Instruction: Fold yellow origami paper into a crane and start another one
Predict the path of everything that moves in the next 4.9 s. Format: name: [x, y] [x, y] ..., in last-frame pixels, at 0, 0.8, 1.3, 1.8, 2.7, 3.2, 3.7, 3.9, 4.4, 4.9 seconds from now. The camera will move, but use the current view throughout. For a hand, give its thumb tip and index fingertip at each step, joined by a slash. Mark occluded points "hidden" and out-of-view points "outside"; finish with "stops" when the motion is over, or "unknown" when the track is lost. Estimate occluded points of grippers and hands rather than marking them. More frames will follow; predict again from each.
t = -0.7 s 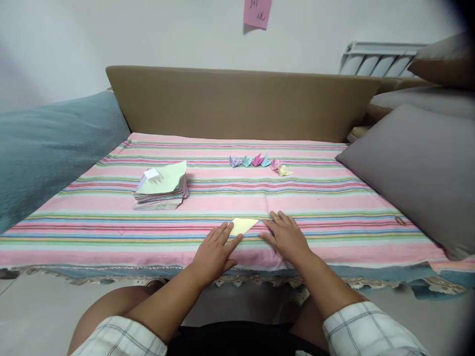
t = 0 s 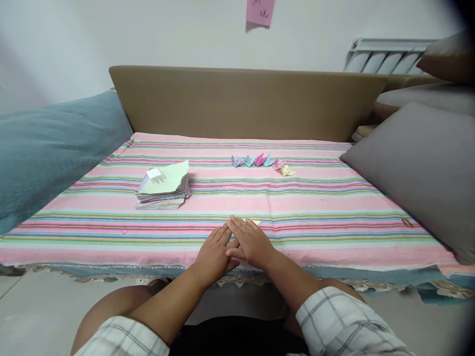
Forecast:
right hand: [226, 253]/[227, 222] [246, 244]/[252, 214] [245, 253]/[245, 225] unknown

